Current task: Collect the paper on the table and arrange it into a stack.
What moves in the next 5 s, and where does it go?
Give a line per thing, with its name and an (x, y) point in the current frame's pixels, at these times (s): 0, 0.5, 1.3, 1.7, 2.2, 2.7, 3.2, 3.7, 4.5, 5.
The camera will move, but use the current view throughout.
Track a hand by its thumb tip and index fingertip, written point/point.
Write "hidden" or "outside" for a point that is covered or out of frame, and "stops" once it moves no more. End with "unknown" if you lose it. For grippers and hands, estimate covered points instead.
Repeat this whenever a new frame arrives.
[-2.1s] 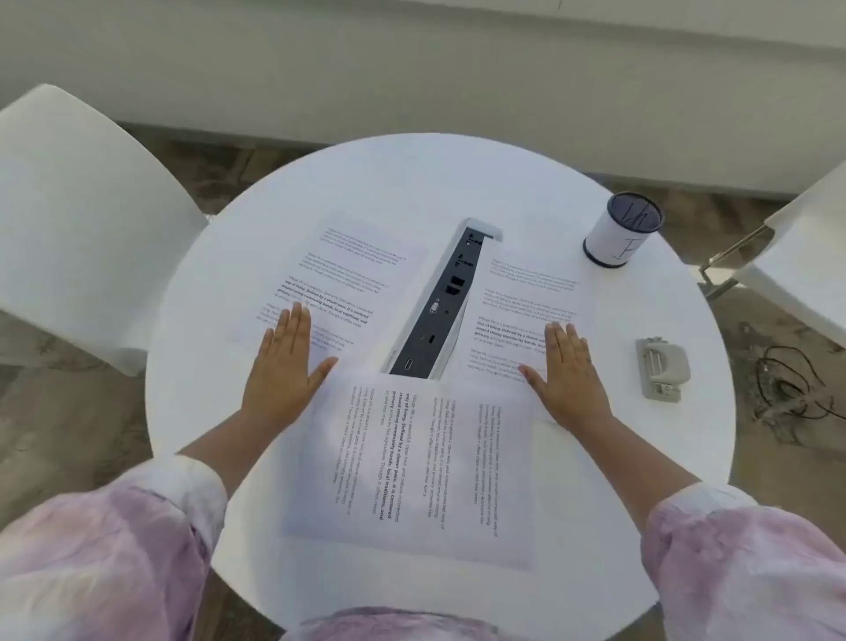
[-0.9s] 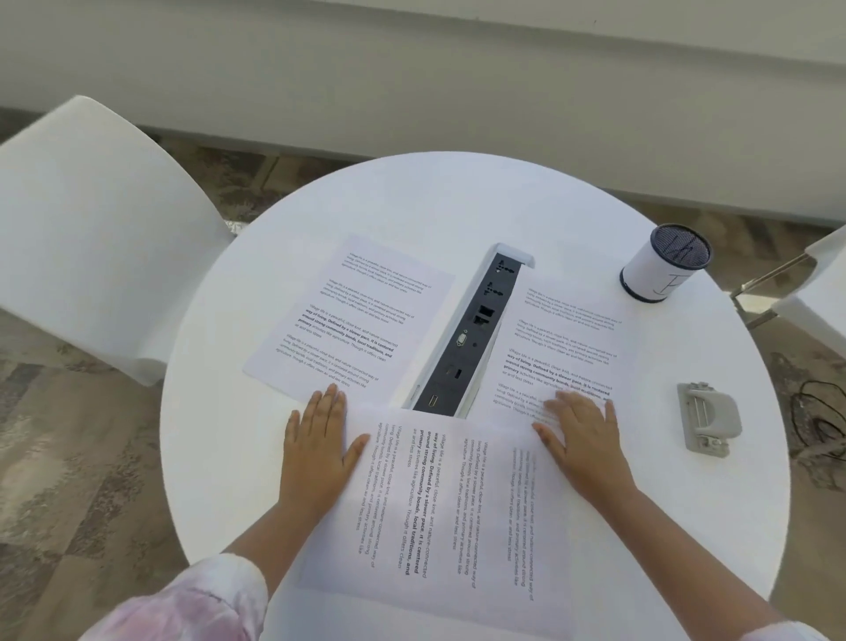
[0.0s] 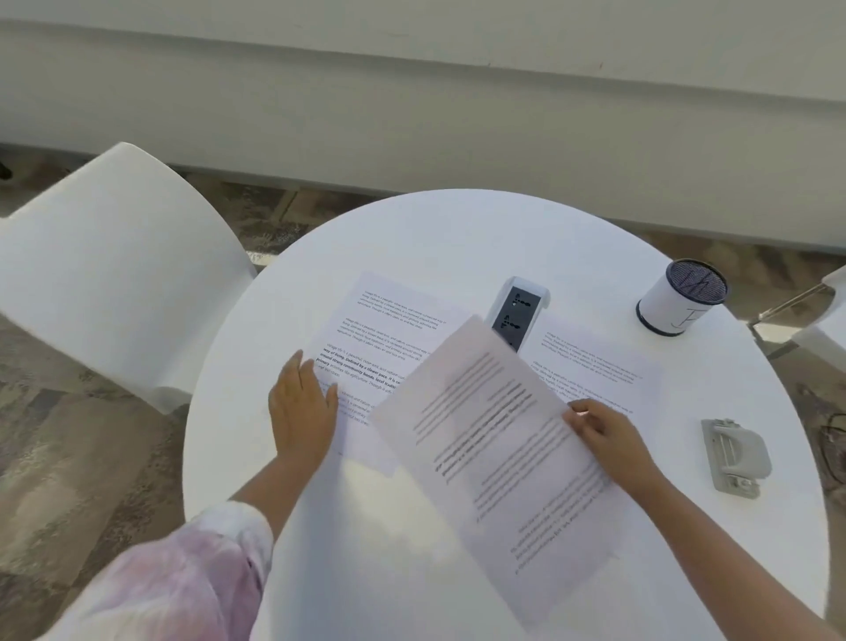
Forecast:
printed paper sheet: (502, 463) (525, 417) (532, 403) (480, 416) (445, 419) (438, 398) (498, 309) (472, 340) (433, 406) (445, 417)
printed paper sheet: (374, 363) (376, 376) (366, 366) (381, 400) (427, 403) (446, 389) (505, 327) hidden hidden hidden
printed paper sheet: (592, 381) (592, 381) (592, 381) (592, 381) (592, 381) (592, 381) (592, 381) (592, 381) (580, 428) (616, 313)
left hand: (331, 389)/(308, 368) (342, 381)/(298, 371) (320, 375)/(318, 372) (380, 413)/(362, 412) (386, 422)/(380, 420) (374, 409)/(374, 408) (411, 356)/(408, 347) (391, 358)/(398, 369) (368, 407)/(376, 407) (375, 405)/(380, 419)
right hand: (563, 411)/(560, 419) (594, 409)/(586, 411) (599, 425)/(584, 421) (554, 414)/(546, 416) (512, 405)/(509, 409) (586, 429)/(594, 424) (548, 357)/(549, 339) (570, 390)/(596, 369) (612, 436)/(642, 439) (640, 318)/(661, 304)

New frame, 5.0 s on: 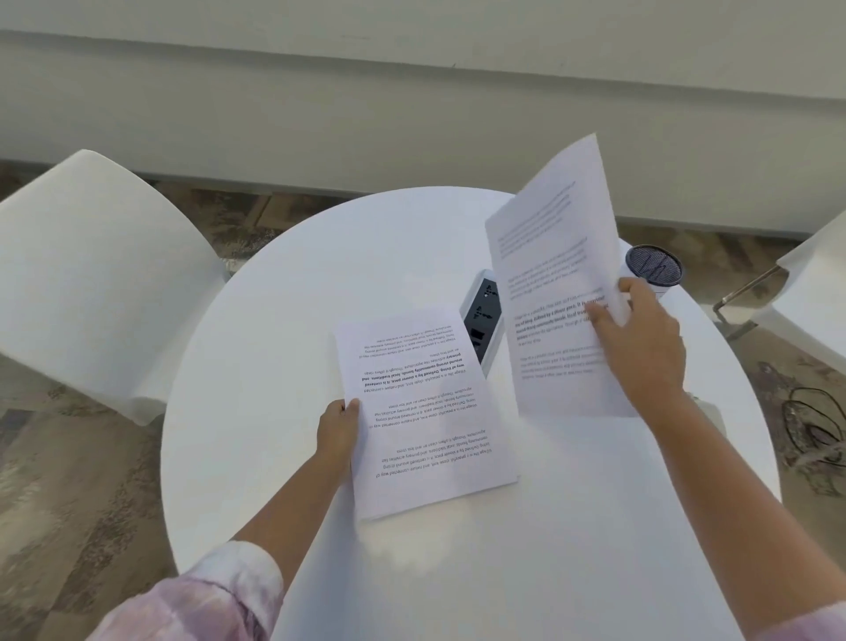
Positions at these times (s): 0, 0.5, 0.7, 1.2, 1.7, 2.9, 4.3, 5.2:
printed paper sheet: (423, 407) (362, 413) hidden hidden hidden hidden hidden hidden
printed paper sheet: (562, 291) (442, 388) (429, 409) (445, 369) (466, 372) (420, 323) (495, 338) (486, 365)
left hand: (353, 400)/(359, 413) (355, 386)/(359, 410) (376, 408)/(380, 403) (389, 368)/(395, 351) (405, 321)/(408, 313) (395, 331)/(397, 315) (368, 346)/(364, 327) (383, 350)/(377, 334)
right hand: (595, 299)/(614, 286) (487, 384)/(502, 374) (473, 401)/(491, 386) (524, 366)/(520, 351) (535, 335)/(536, 309) (502, 398)/(510, 382) (574, 354)/(581, 347) (556, 367)/(555, 343)

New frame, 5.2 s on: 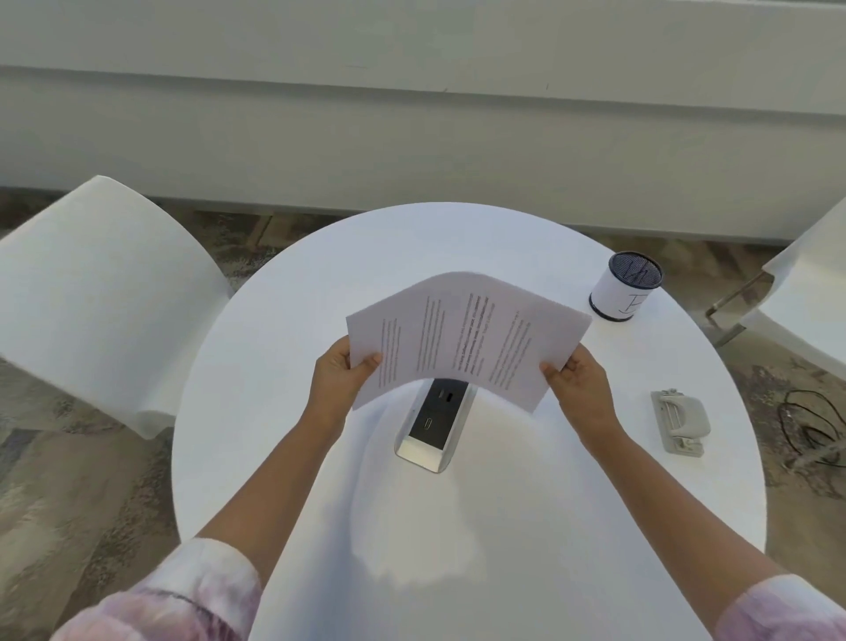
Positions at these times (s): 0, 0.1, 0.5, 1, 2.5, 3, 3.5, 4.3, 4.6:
printed paper sheet: (463, 336) (459, 345) (436, 348) (456, 354) (442, 311) (451, 317) (447, 344) (453, 344) (431, 343)
left hand: (381, 351)/(376, 336) (385, 354)/(374, 340) (367, 343)/(378, 343) (397, 387)/(399, 370) (383, 324)/(395, 309) (371, 347)/(362, 321) (351, 352)/(352, 339) (374, 355)/(374, 347) (368, 366)/(368, 349)
right hand: (544, 364)/(542, 341) (544, 367)/(540, 346) (534, 370)/(554, 343) (511, 385)/(509, 368) (519, 372)/(564, 357) (542, 365)/(538, 349) (548, 356)/(539, 348) (545, 372)/(536, 357) (513, 382)/(535, 381)

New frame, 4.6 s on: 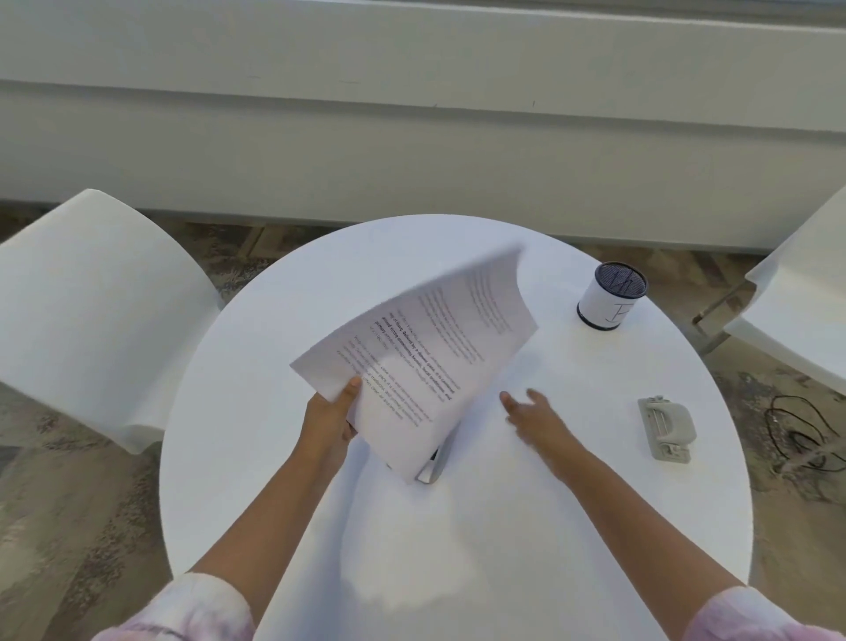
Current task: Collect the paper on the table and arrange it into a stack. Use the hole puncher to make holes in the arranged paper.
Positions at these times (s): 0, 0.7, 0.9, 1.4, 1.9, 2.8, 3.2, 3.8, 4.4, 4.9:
printed paper sheet: (420, 354) (458, 339) (455, 332) (448, 348) (460, 384) (473, 421) (477, 424) (495, 432) (510, 433) (509, 435)
gray hole puncher: (666, 428) (666, 428) (666, 428) (666, 428) (666, 428) (670, 426) (645, 432) (589, 437) (590, 430) (590, 427)
left hand: (358, 377)/(358, 361) (379, 378)/(385, 366) (374, 355)/(388, 351) (374, 375)/(384, 362) (390, 394)/(406, 398) (411, 427)/(423, 427) (416, 428)/(429, 426) (432, 435)/(443, 441) (446, 433)/(461, 434) (448, 434)/(462, 436)
right hand: (502, 392)/(524, 391) (517, 365)/(509, 349) (514, 357)/(506, 341) (504, 376)/(498, 354) (520, 406)/(526, 388) (688, 427)/(693, 425) (654, 430)/(655, 431) (593, 430)/(596, 430) (584, 426)/(586, 426) (556, 387)/(567, 368)

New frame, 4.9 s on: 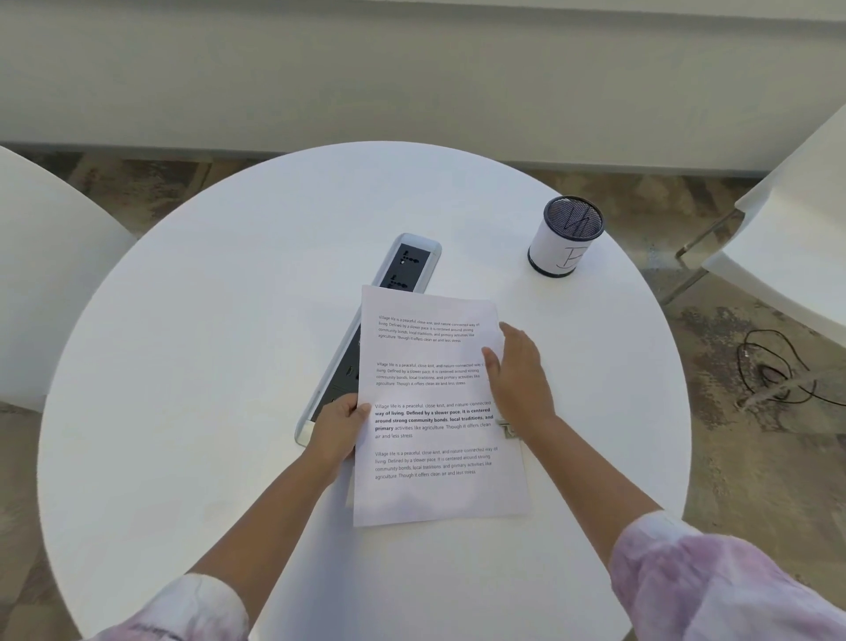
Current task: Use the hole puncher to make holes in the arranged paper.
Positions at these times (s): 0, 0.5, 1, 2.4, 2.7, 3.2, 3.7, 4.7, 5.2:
printed paper sheet: (434, 403) (439, 397) (440, 398) (439, 395) (437, 393) (424, 389) (409, 388) (392, 326) (360, 281)
gray hole puncher: (508, 402) (517, 402) (517, 400) (540, 405) (543, 404) (593, 403) (612, 433) stops
left hand: (366, 404)/(380, 407) (372, 399)/(385, 399) (374, 399)/(389, 397) (370, 392)/(383, 393) (367, 391)/(380, 391) (353, 385)/(366, 385) (338, 387)/(351, 385) (312, 350)/(329, 348) (279, 338)/(297, 322)
right hand: (488, 349)/(504, 325) (481, 356)/(510, 326) (489, 357)/(512, 329) (556, 390)/(553, 376) (562, 387)/(552, 373) (603, 387)/(597, 370) (619, 421)/(619, 410) (480, 370)/(471, 348) (448, 336)/(435, 325)

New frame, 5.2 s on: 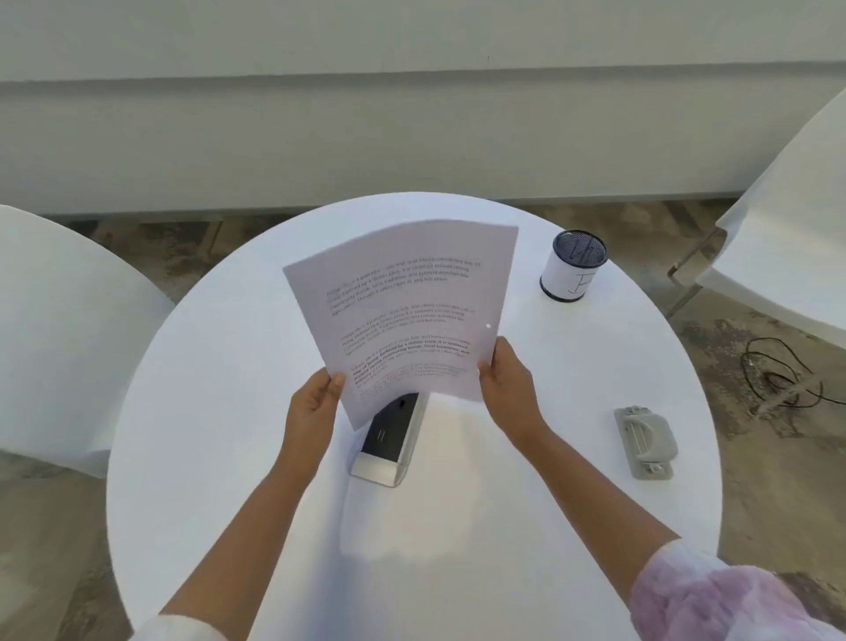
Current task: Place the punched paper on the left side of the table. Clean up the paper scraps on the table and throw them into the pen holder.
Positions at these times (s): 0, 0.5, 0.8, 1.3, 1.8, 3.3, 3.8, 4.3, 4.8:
printed paper sheet: (410, 317) (403, 310) (408, 320) (330, 308) (300, 307) (286, 300) stops
left hand: (339, 374)/(354, 359) (336, 368)/(351, 360) (337, 377)/(350, 375) (260, 349)/(270, 355) (233, 330)/(230, 324) (295, 293)/(261, 265) (357, 306)/(317, 255) (455, 339)/(421, 280) (476, 384)/(445, 342)
right hand: (487, 361)/(474, 352) (477, 370)/(468, 368) (472, 369)/(464, 364) (394, 345)/(382, 334) (349, 335)/(342, 327) (388, 302)/(413, 260) (440, 294)/(470, 236) (573, 318)/(598, 272) (645, 363)/(633, 340)

